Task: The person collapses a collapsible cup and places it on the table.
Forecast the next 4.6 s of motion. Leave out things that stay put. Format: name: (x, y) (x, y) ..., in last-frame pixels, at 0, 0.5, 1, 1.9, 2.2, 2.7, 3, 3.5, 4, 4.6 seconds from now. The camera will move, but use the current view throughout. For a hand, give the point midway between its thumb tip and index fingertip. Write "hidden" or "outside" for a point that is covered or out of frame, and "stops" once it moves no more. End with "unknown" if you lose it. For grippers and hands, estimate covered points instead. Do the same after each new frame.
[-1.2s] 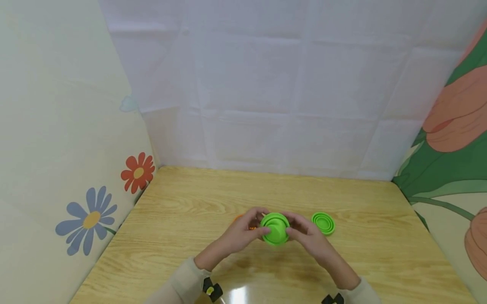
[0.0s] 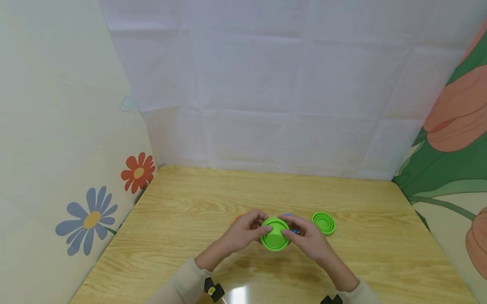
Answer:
green collapsible cup: (275, 234) (275, 236) (276, 232) (273, 226) (275, 226) (280, 227) (284, 231) (285, 230) (282, 218) (275, 204)
left hand: (256, 224) (254, 226) (255, 223) (251, 221) (253, 225) (258, 232) (264, 239) (259, 231) (253, 206) (251, 197)
right hand: (264, 223) (263, 224) (265, 221) (269, 222) (268, 220) (269, 217) (270, 219) (271, 218) (271, 207) (265, 195)

